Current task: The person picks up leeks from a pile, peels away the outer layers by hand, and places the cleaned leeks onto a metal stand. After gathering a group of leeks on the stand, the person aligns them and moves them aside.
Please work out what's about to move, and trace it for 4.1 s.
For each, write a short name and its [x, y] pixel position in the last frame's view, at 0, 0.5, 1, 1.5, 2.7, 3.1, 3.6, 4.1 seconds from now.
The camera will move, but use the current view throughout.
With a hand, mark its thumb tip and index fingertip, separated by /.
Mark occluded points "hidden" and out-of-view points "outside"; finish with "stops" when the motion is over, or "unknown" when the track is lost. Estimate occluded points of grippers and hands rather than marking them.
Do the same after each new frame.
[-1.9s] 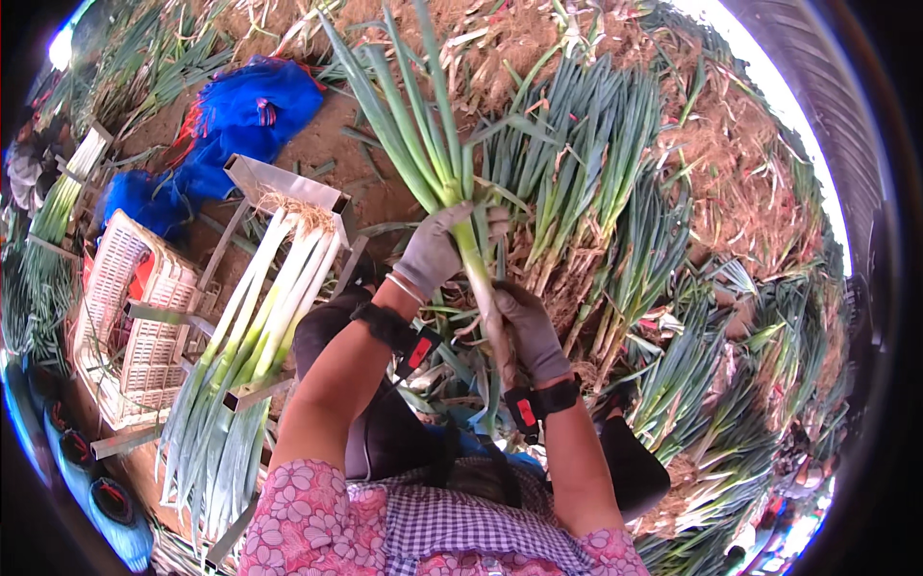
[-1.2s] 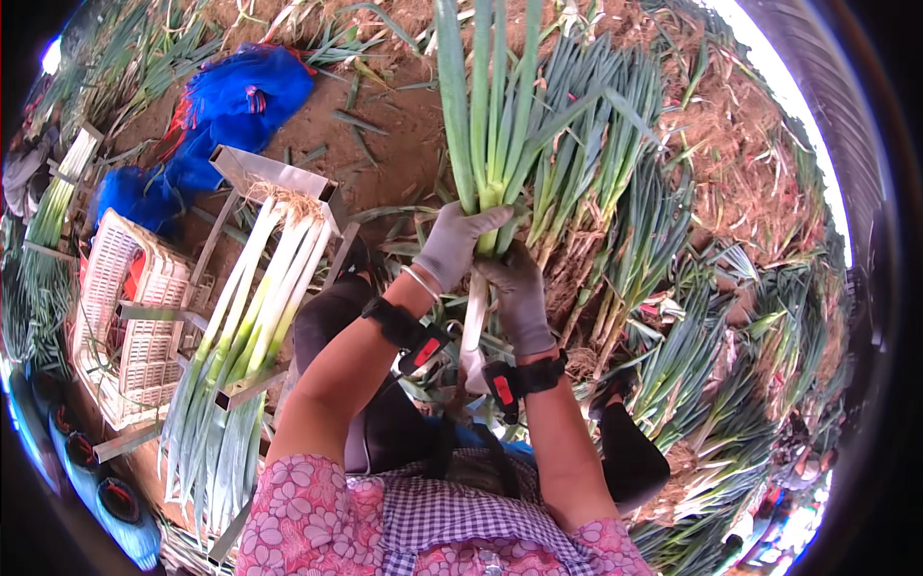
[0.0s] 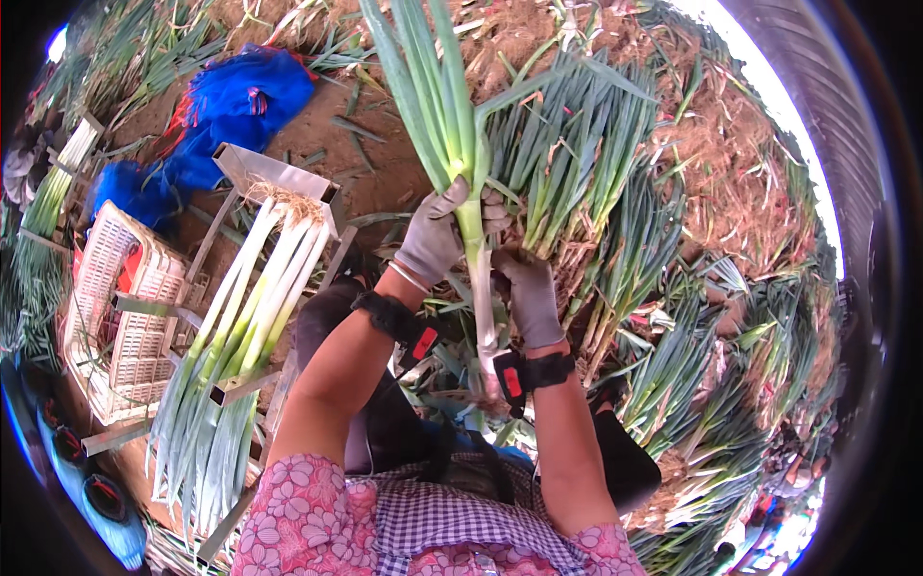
thick leek with fanned leaves: [470, 223] [483, 239] [493, 242] [479, 232] [434, 213] [442, 217] [455, 219] [429, 208]
left hand: [456, 181]/[487, 191] [475, 205]/[507, 206] [504, 208]/[518, 211] [474, 191]/[492, 195] [430, 156]/[434, 161] [423, 148]/[441, 152] [426, 156]/[463, 166] [398, 142]/[425, 146]
right hand: [495, 258]/[492, 258] [493, 278]/[481, 277] [488, 346]/[490, 343] [495, 263]/[503, 263] [501, 385]/[505, 373] [484, 350]/[486, 333] [475, 290]/[467, 264] [500, 362]/[495, 353]

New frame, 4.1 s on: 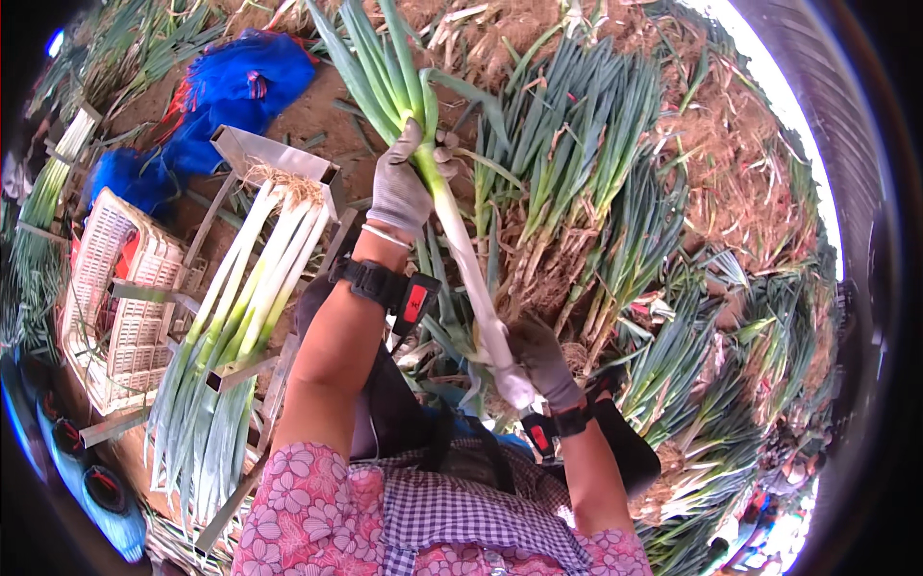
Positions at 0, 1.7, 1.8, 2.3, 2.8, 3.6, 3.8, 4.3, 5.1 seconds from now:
thick leek with fanned leaves: [437, 187] [455, 182] [452, 184] [464, 199] [451, 215] [608, 297] [643, 196] [71, 303] [220, 298]
left hand: [408, 118]/[435, 124] [480, 184]/[478, 196] [474, 196]/[470, 202] [490, 197]/[487, 207] [475, 219]/[477, 226] [590, 310]/[592, 252] [638, 235]/[630, 160] [71, 324]/[62, 315] [211, 316]/[205, 315]
right hand: [505, 348]/[500, 339] [536, 356]/[542, 335] [509, 315]/[515, 296] [519, 318]/[534, 296] [594, 438]/[592, 415] [618, 283]/[609, 272] [695, 276]/[674, 232] [477, 283]/[468, 277] [446, 322]/[442, 319]

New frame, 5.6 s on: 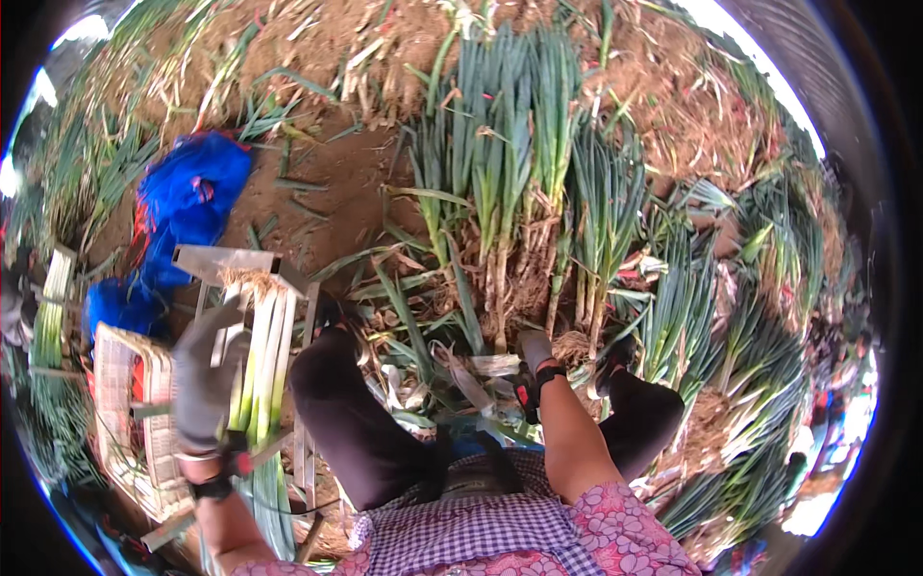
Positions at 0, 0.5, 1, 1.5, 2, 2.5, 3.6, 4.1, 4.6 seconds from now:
leek with dirty brown stalk: hidden hidden hidden hidden hidden [586, 268] [581, 267] [642, 291] [592, 162]
small bunch of unpeeled leeks: [548, 180] [548, 180] [548, 180] [557, 185] [559, 189] [564, 200] [560, 209] stops
left hand: [245, 335]/[247, 316] [487, 325]/[485, 305] [492, 337]/[490, 319] [489, 345]/[487, 325] [495, 344]/[495, 329] [495, 339]/[490, 324] [498, 342]/[494, 327] [514, 326]/[507, 316] [492, 334]/[485, 319]
right hand: [520, 337]/[521, 335] [537, 333]/[548, 334] [539, 289]/[552, 279] [534, 266]/[537, 268] [537, 267]/[537, 264] [523, 279]/[536, 281] [581, 302]/[568, 310] [691, 413]/[671, 403] [657, 289]/[629, 288]

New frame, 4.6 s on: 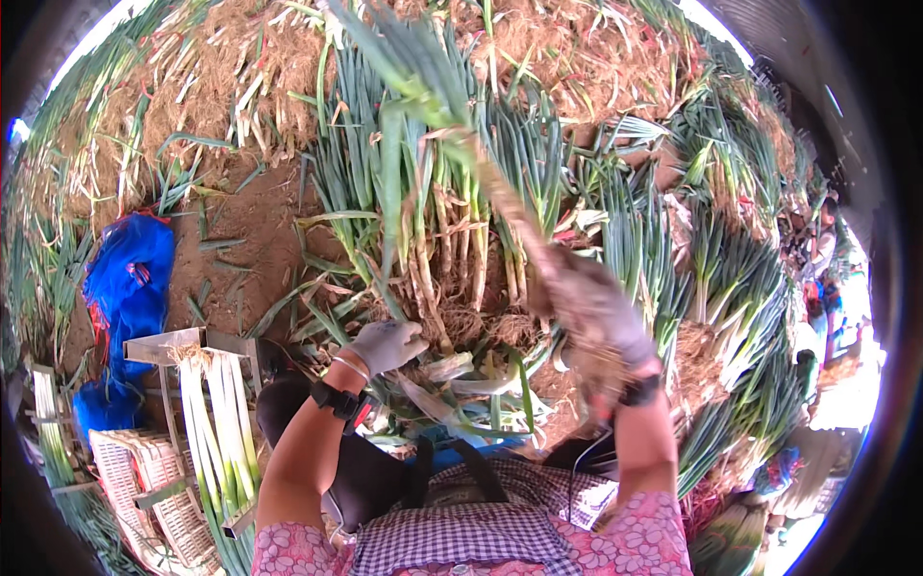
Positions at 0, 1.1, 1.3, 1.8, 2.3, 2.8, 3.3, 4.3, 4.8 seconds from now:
leek with dirty brown stalk: [469, 148] [401, 216] [401, 216] [401, 216] [401, 216] [401, 216] [401, 216] hidden hidden
long leek with green leaves: hidden [486, 240] [486, 240] [479, 224] [480, 227] [463, 223] [476, 231] [444, 277] [323, 283]
unpeeled leek with dry skin: hidden [497, 239] [497, 239] [492, 226] [505, 237] [492, 249] [480, 259] hidden hidden
left hand: [422, 348]/[413, 334] [414, 372]/[408, 354] [419, 362]/[414, 346] [430, 355]/[426, 341] [481, 282]/[470, 288] [475, 276]/[471, 291] [477, 283]/[472, 295] [444, 343]/[437, 336] [291, 269]/[304, 262]
right hand: [562, 267]/[536, 272] [478, 308]/[483, 303] [488, 285]/[492, 290] [480, 278]/[476, 278] [483, 291]/[477, 295] [468, 300]/[470, 308] [456, 311]/[454, 311] [444, 275]/[446, 253] [320, 313]/[321, 291]

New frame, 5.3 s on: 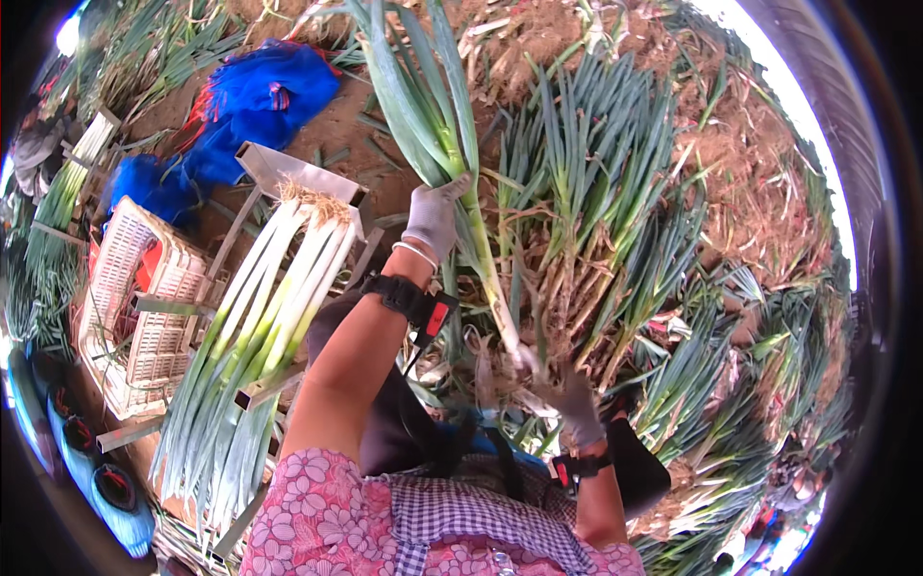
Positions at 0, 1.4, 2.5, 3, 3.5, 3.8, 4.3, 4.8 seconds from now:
long leek with green leaves: [470, 209] [493, 198] [470, 221] [637, 308] outside [88, 312] [211, 310] [215, 325]
left hand: [475, 173]/[479, 178] [523, 202]/[520, 203] [494, 217]/[493, 218] [673, 355]/[679, 324] [323, 40]/outside [84, 335]/[78, 317] [201, 324]/[200, 319] [216, 328]/[214, 323]
right hand: [533, 393]/[551, 358] [512, 326]/[506, 331] [552, 408]/[555, 386] [650, 318]/[653, 298] [755, 266]/[748, 207] [596, 275]/[585, 261] [543, 300]/[536, 293] [512, 312]/[508, 307]

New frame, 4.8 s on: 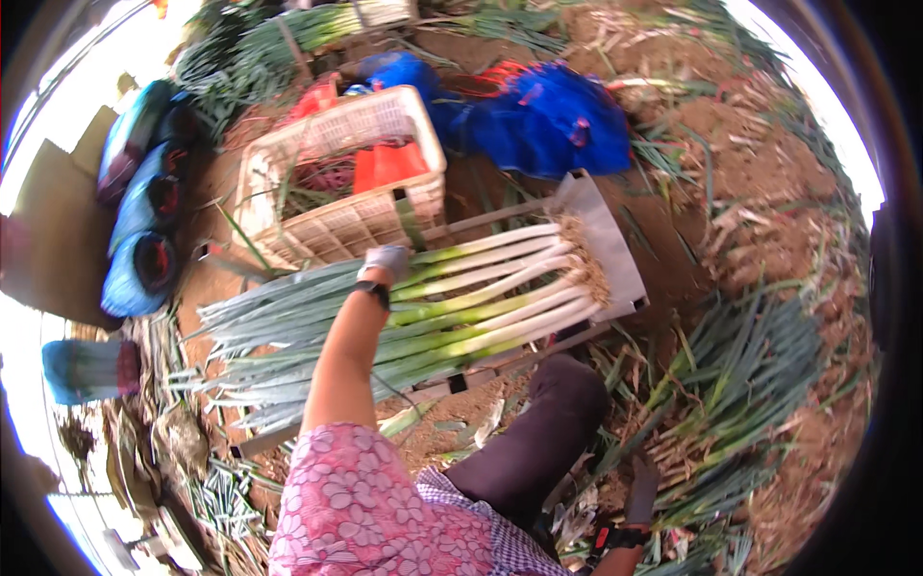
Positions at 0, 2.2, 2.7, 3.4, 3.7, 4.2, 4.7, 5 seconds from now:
long leek with green leaves: [404, 261] [429, 250] stops
left hand: [402, 264]/[401, 257] [200, 322]/[204, 330] [398, 324]/[413, 305] [397, 323]/[397, 317] [393, 308]/[400, 295] [383, 314]/[389, 293] [378, 311]/[392, 298] [389, 299]/[396, 290]
right hand: [636, 453]/[633, 447] [532, 253]/[533, 226] [552, 257]/[546, 241] [545, 284]/[545, 272] [546, 284]/[546, 273] [550, 283]/[548, 272] [543, 258]/[543, 254] [542, 262]/[543, 263]

